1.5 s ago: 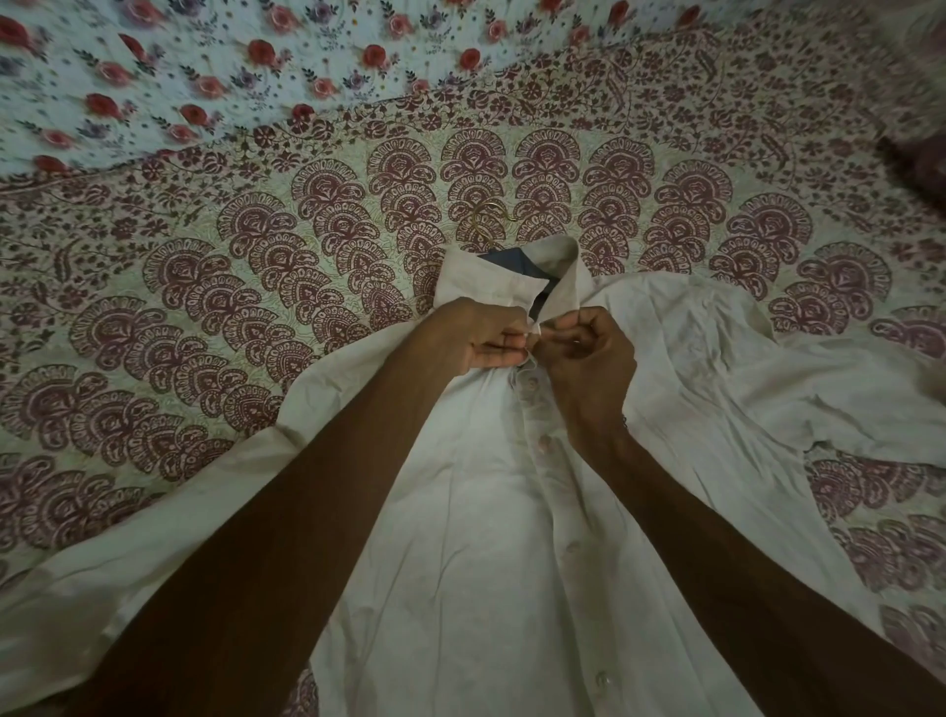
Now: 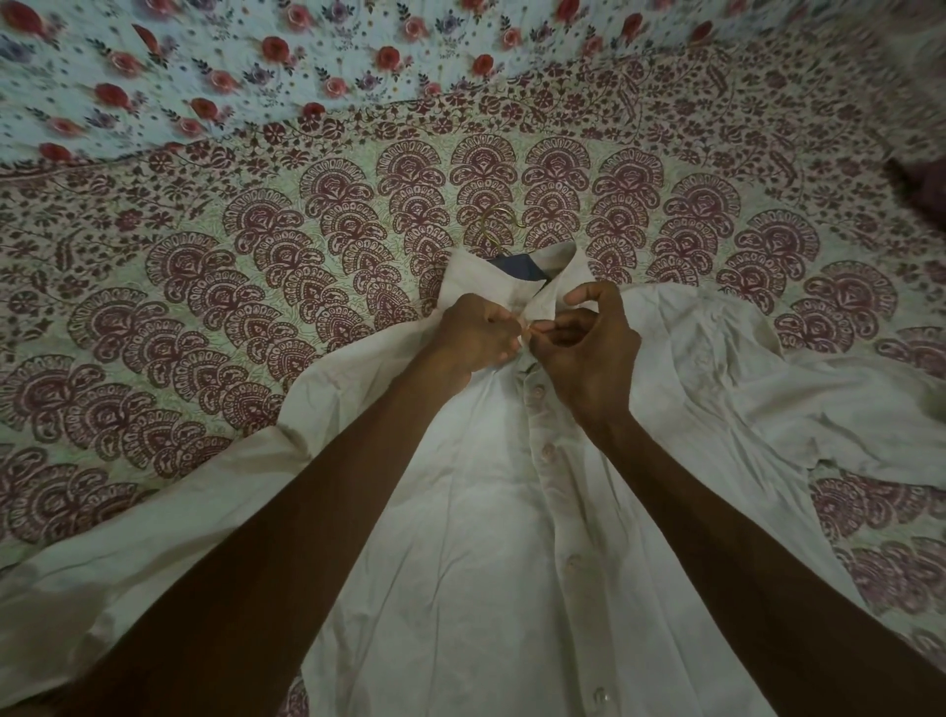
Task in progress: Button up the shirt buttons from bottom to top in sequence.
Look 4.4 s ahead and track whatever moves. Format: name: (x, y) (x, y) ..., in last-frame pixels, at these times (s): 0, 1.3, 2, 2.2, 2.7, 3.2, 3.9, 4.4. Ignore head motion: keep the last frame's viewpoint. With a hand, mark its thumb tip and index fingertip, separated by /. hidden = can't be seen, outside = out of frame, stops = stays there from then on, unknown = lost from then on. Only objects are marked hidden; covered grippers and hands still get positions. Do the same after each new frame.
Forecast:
white long-sleeved button-up shirt: (572, 577) (570, 554) (571, 559) (570, 565) (569, 561) (568, 559) (571, 562) (570, 569)
left hand: (517, 329)/(523, 336) (534, 327)/(534, 332) (535, 356)/(539, 348) (536, 336)/(536, 341) (504, 341)/(521, 318) (464, 269)/(473, 258) (472, 304)/(473, 267) (499, 380)/(498, 339)
right hand: (529, 331)/(566, 303) (544, 326)/(546, 320) (553, 337)/(576, 324) (546, 329)/(566, 317) (569, 330)/(563, 322) (580, 352)/(567, 344) (525, 368)/(528, 358) (520, 411)/(525, 368)

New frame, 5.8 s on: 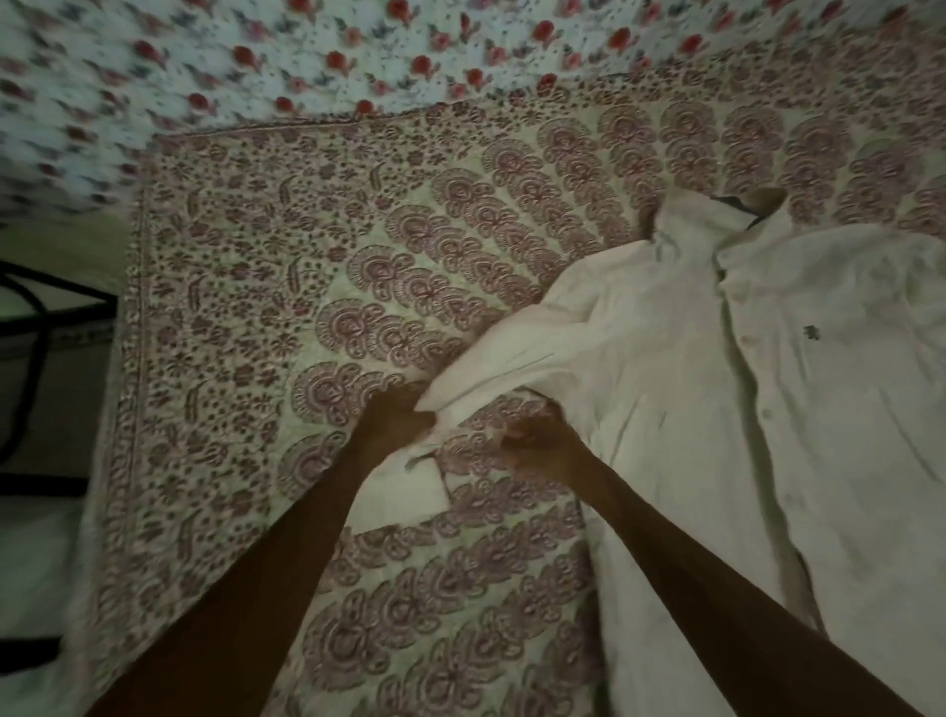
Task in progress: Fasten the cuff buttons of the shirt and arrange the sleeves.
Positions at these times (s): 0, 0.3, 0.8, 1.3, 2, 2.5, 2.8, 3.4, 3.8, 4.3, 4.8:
white long-sleeved button-up shirt: (766, 421) (725, 440) (720, 480) (679, 515) (675, 531) (691, 532) (694, 550) (676, 578) (697, 523) (688, 543) (652, 558)
left hand: (444, 417)/(429, 409) (418, 421)/(430, 437) (384, 595)/(383, 594) (370, 600)/(362, 599) (349, 616)/(335, 610) (366, 635)/(373, 595) (381, 650)/(395, 610) (337, 587)/(350, 573) (346, 592)/(345, 566) (362, 643)/(356, 626) (371, 648)/(364, 646)
right hand: (498, 446)/(503, 440) (406, 524)/(408, 523) (412, 613)/(422, 606) (417, 616)/(418, 607) (403, 660)/(413, 671) (420, 664)/(433, 661) (425, 654)/(417, 653) (359, 621)/(337, 610) (378, 642)/(396, 623) (399, 653)/(401, 645) (386, 658)/(406, 640)

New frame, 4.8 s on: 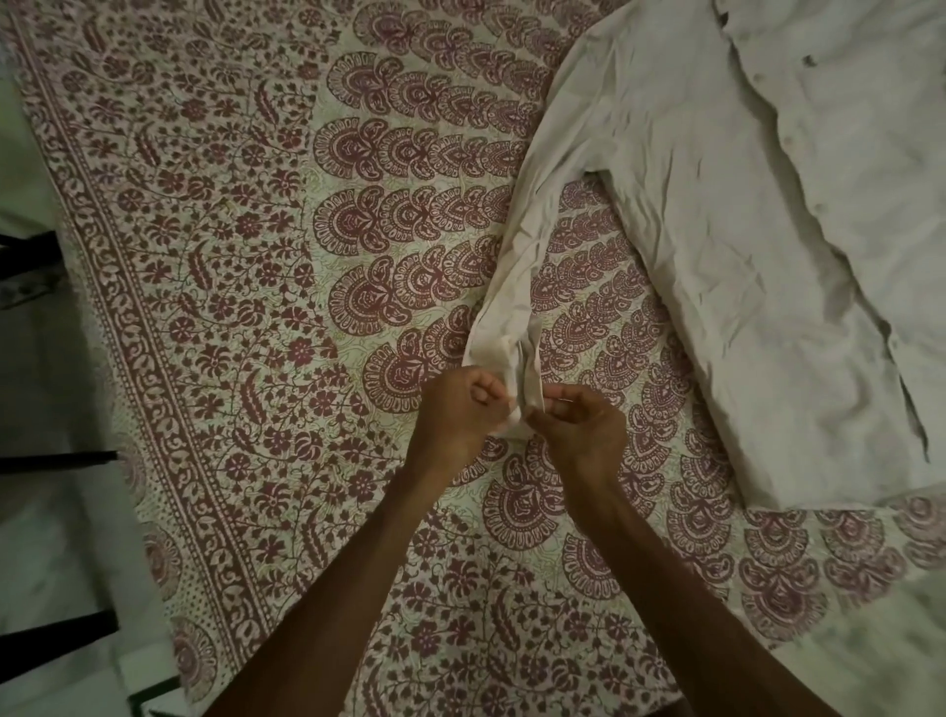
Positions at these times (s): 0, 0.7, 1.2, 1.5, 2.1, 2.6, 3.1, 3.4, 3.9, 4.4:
left hand: (511, 404)/(506, 402) (556, 395)/(555, 396) (561, 396)/(564, 398) (548, 396)/(557, 394) (546, 399)/(542, 384) (537, 404)/(518, 376) (545, 400)/(522, 367) (538, 395)/(514, 365) (540, 390)/(516, 367) (501, 385)/(496, 388)
right hand: (525, 411)/(540, 390) (559, 400)/(570, 385) (569, 398)/(570, 389) (563, 405)/(572, 393) (548, 418)/(567, 400) (553, 413)/(570, 394) (553, 411)/(571, 388) (556, 406)/(561, 381) (550, 409)/(547, 390) (556, 403)/(547, 402)

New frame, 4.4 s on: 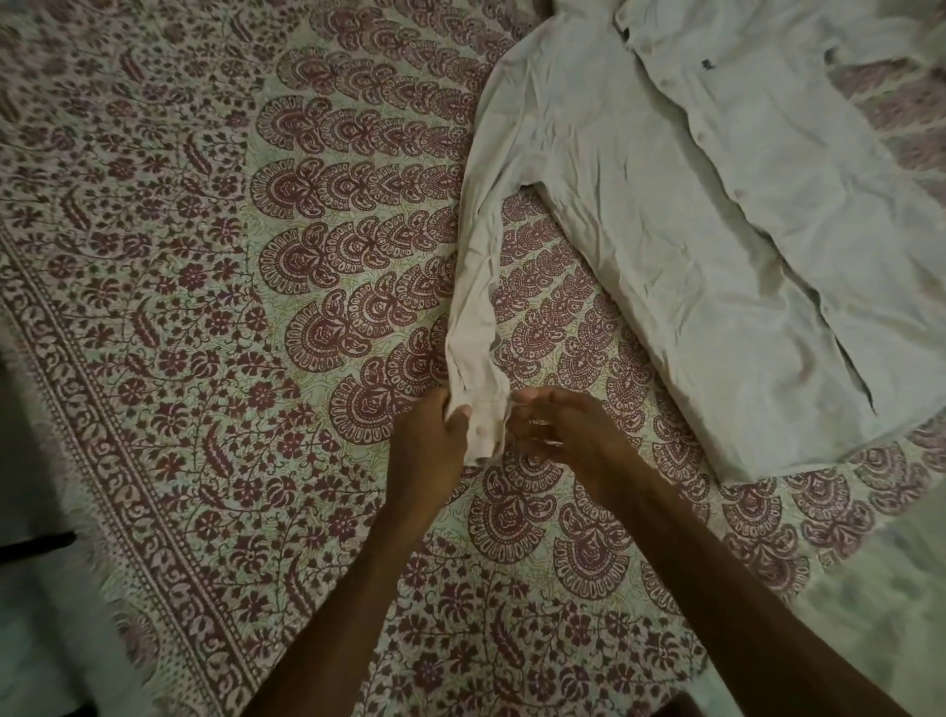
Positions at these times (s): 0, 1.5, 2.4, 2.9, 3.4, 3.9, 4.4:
white long-sleeved button-up shirt: (724, 174) (718, 170) (732, 175) (732, 175) (732, 175) (679, 191) (651, 202)
left hand: (465, 400)/(461, 404) (465, 435)/(429, 415) (690, 265)/(690, 265) outside outside outside outside
right hand: (522, 409)/(513, 410) (485, 445)/(508, 432) (775, 280)/(759, 280) outside outside outside outside

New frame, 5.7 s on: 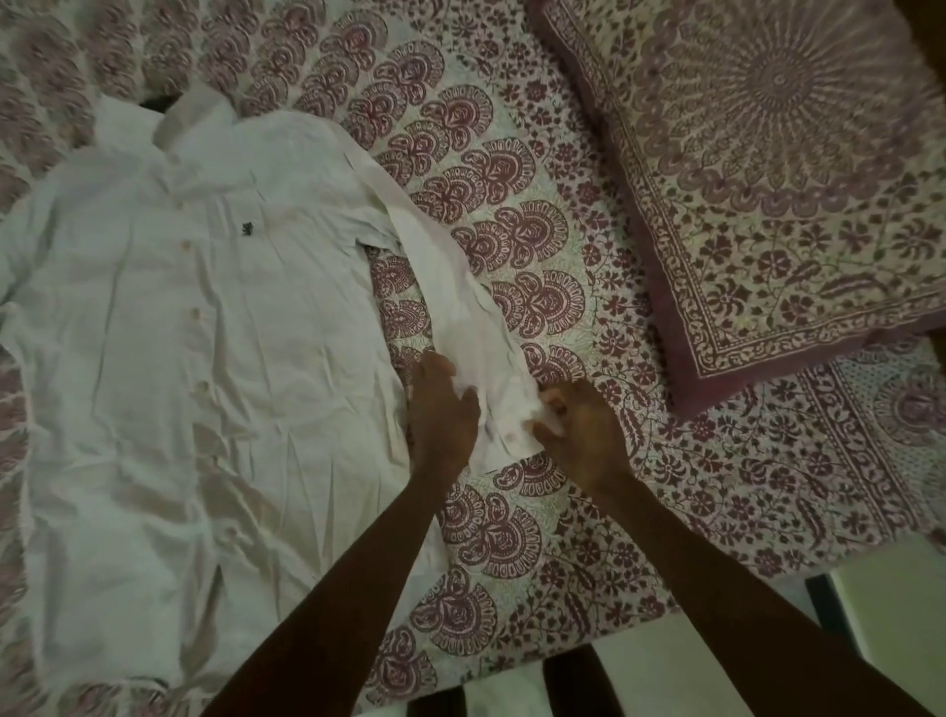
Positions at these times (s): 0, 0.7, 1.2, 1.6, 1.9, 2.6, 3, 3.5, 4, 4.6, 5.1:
left hand: (474, 392)/(456, 374) (470, 436)/(480, 421) (483, 449)/(483, 426) (483, 446)/(485, 412) (485, 429)/(492, 401) (497, 424)/(503, 404) (502, 428)/(504, 408) (505, 427)/(510, 406) (521, 444)/(504, 406) (519, 434)/(499, 390) (508, 431)/(508, 430)
right hand: (528, 423)/(544, 400) (513, 437)/(514, 433) (503, 442)/(498, 449) (495, 446)/(494, 449) (495, 441)/(498, 437) (510, 424)/(510, 426) (509, 426)/(509, 425) (516, 428)/(515, 418) (519, 433)/(523, 428) stops

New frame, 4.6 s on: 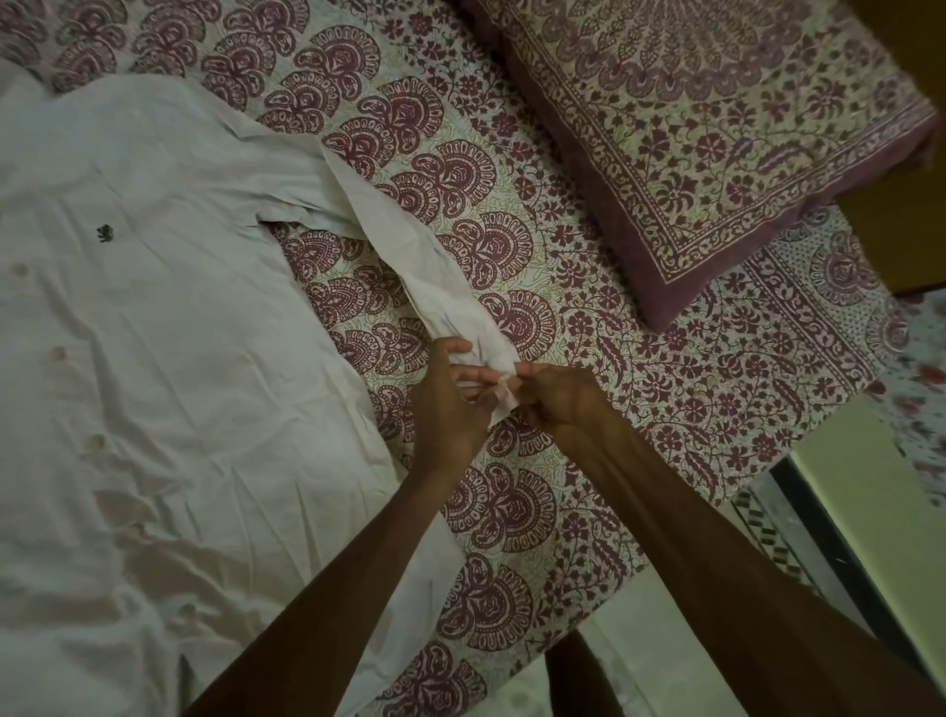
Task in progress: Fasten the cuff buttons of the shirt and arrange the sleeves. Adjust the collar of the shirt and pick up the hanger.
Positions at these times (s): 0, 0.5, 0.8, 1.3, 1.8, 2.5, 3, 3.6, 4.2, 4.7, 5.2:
white long-sleeved button-up shirt: (86, 407) (85, 404) (83, 405) (91, 385) (96, 385) (69, 381) (20, 385) (42, 358) (32, 352) (36, 350) (9, 343)
left hand: (507, 386)/(473, 345) (494, 386)/(493, 387) (472, 345)/(458, 358) (474, 274)/(455, 277) (464, 281)/(467, 301) (354, 293)/(363, 286) outside outside outside outside outside
right hand: (509, 393)/(508, 375) (509, 386)/(507, 377) (539, 363)/(528, 354) (563, 298)/(552, 298) (519, 310)/(542, 337) (433, 240)/(426, 230) (49, 184)/(34, 194) outside/(9, 79) (26, 92)/(6, 97) outside outside

